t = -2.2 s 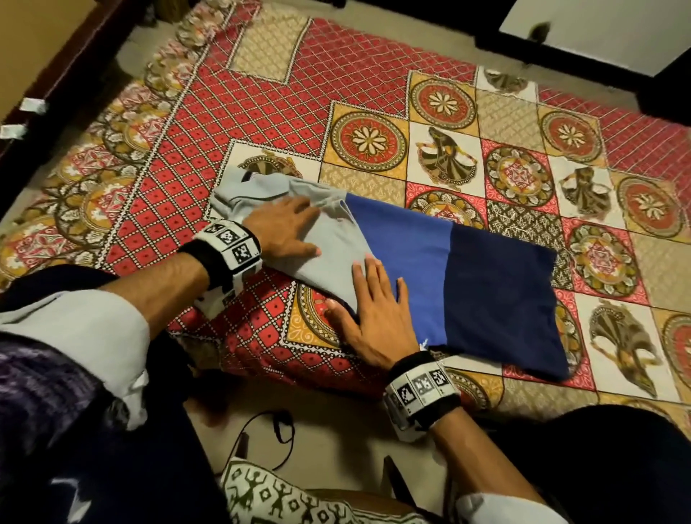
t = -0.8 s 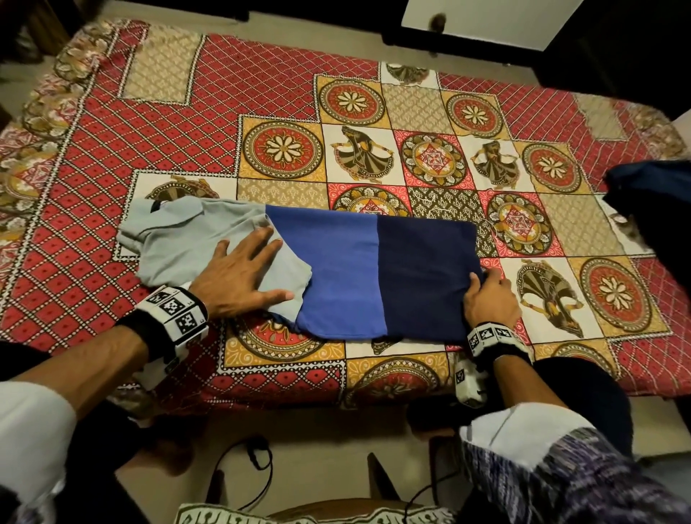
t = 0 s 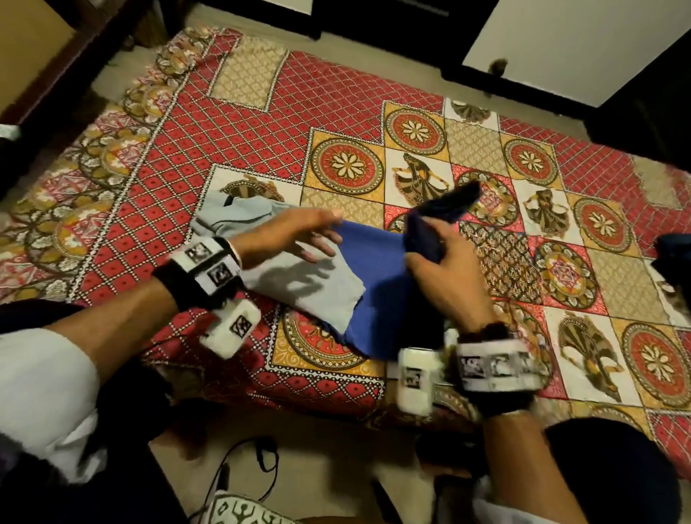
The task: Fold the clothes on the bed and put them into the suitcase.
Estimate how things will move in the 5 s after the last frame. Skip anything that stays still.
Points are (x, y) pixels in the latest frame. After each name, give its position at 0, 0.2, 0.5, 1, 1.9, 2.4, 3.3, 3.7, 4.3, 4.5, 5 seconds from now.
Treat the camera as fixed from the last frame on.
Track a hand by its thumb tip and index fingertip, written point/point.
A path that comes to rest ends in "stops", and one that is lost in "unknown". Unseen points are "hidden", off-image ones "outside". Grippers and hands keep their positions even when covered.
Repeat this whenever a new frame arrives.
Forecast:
blue, navy and grey polo shirt: (362, 283) (309, 253) (292, 254) (287, 256) (290, 275) (275, 254) (269, 251) (293, 271) (283, 270) stops
left hand: (342, 213)/(343, 228) (285, 190)/(283, 212) (231, 193)/(231, 182) (215, 200)/(214, 174) (326, 245)/(329, 215) (362, 232)/(351, 223) (367, 232)/(358, 216) (275, 247)/(252, 199) (237, 260)/(228, 258) (241, 262)/(229, 261) (247, 243)/(247, 249)
right hand: (406, 257)/(410, 220) (239, 250)/(248, 217) (208, 268)/(224, 230) (223, 258)/(238, 239) (351, 352)/(357, 340) (354, 345)/(357, 330) (315, 369)/(341, 320) (346, 318)/(368, 292) (341, 279)/(343, 284) (339, 271)/(344, 282) (325, 269)/(327, 276)

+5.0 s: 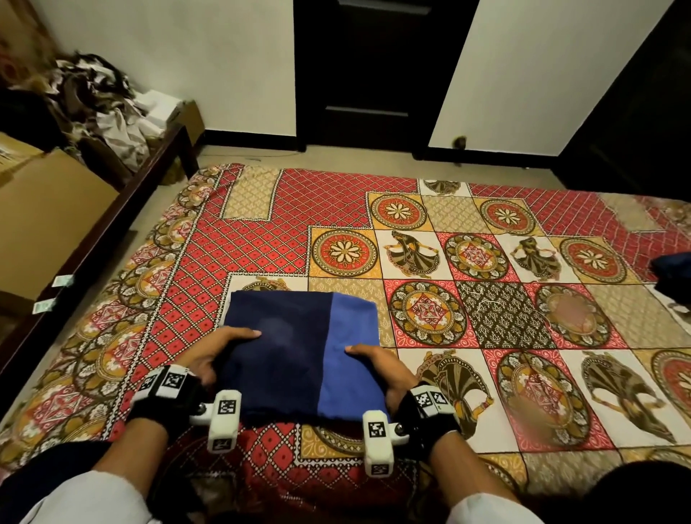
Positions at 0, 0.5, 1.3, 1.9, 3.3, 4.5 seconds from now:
blue, navy and grey polo shirt: (300, 354) (329, 323) outside outside outside hidden
black long-sleeved sweatshirt: (676, 287) (676, 287) (676, 287) (676, 287) (676, 287) outside
left hand: (266, 339)/(266, 344) (277, 294)/(280, 289) (674, 307)/(655, 289) outside outside outside
right hand: (339, 351)/(342, 357) (382, 330)/(381, 316) outside unknown

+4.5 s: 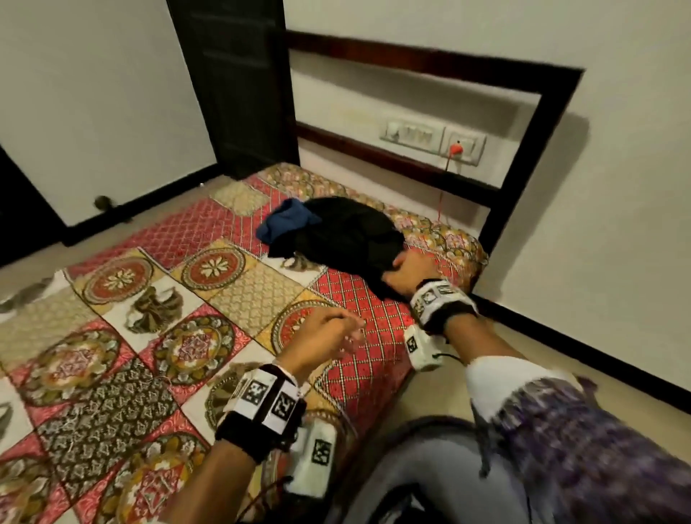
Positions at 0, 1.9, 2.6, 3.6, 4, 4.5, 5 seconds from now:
black long-sleeved sweatshirt: (348, 238) (100, 237) outside outside (31, 511) (54, 432) outside

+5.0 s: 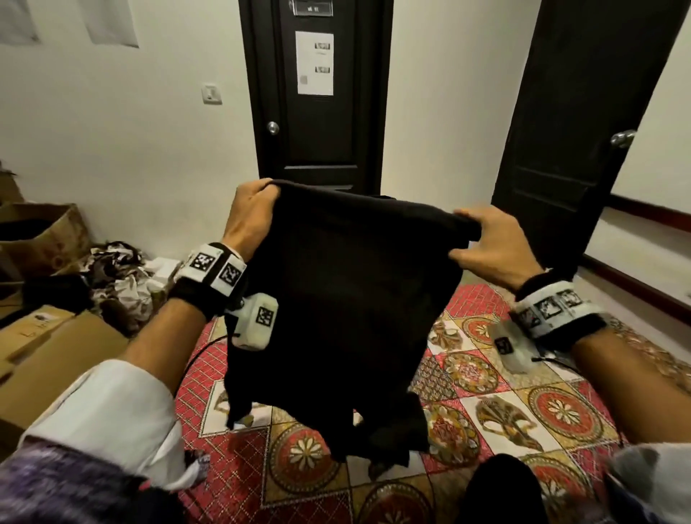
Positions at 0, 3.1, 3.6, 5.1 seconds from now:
black long-sleeved sweatshirt: (340, 313) (330, 324) (317, 371) (320, 366)
left hand: (277, 191)/(288, 201) (129, 250)/(129, 256) (243, 392)/(227, 384) (302, 450)/(299, 429)
right hand: (457, 252)/(453, 231) (417, 247)/(419, 251) (431, 387)/(441, 387) (414, 369)/(416, 371)

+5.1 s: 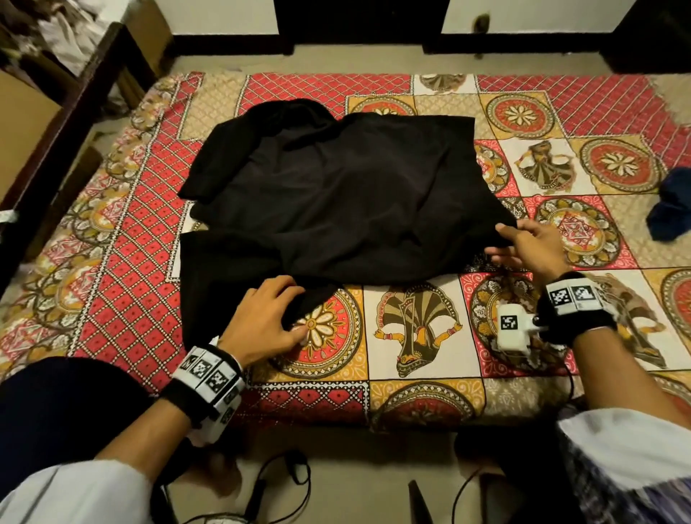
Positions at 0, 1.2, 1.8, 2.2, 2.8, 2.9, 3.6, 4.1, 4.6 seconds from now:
black long-sleeved sweatshirt: (340, 205) (340, 207) (348, 234) (342, 239) (342, 253) (340, 252) (341, 248) (334, 249) (336, 263)
left hand: (305, 324)/(303, 292) (227, 257)/(215, 273) (181, 301)/(175, 309) (193, 279)/(184, 288) (197, 289)/(183, 291) (201, 271)/(190, 284) (190, 244)/(183, 257) (176, 244)/(165, 224) (232, 359)/(227, 355)
right hand: (498, 226)/(502, 230) (505, 249)/(507, 265) (542, 286)/(559, 305) (525, 309)/(543, 320) (528, 314)/(544, 286) (505, 301)/(511, 264) (479, 306)/(487, 262) (480, 319)/(487, 268) (443, 355)/(443, 361)

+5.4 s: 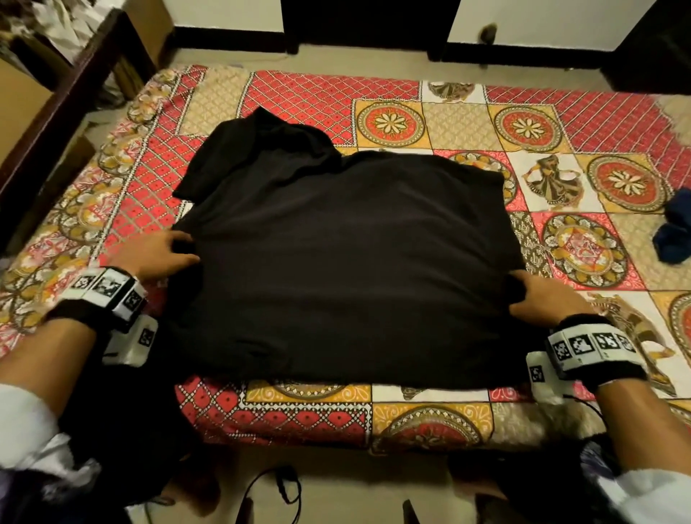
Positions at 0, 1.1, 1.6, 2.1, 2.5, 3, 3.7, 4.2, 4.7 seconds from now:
black long-sleeved sweatshirt: (345, 270) (353, 274) (350, 270) (371, 276) (352, 282) (362, 306) (338, 310) (323, 336) (303, 314)
left hand: (196, 264)/(189, 242) (253, 163)/(238, 166) (230, 162)/(216, 161) (315, 168)/(322, 153) (268, 189)/(283, 169) (270, 353)/(270, 334) (279, 389)/(267, 372) (166, 262)/(177, 263) (167, 302)/(167, 291)
right hand: (509, 311)/(510, 272) (482, 177)/(476, 155) (482, 181)/(480, 172) (492, 168)/(489, 162) (524, 229)/(520, 227) (555, 354)/(550, 344) (541, 363)/(546, 366) (250, 284)/(275, 273) (196, 266)/(203, 267)

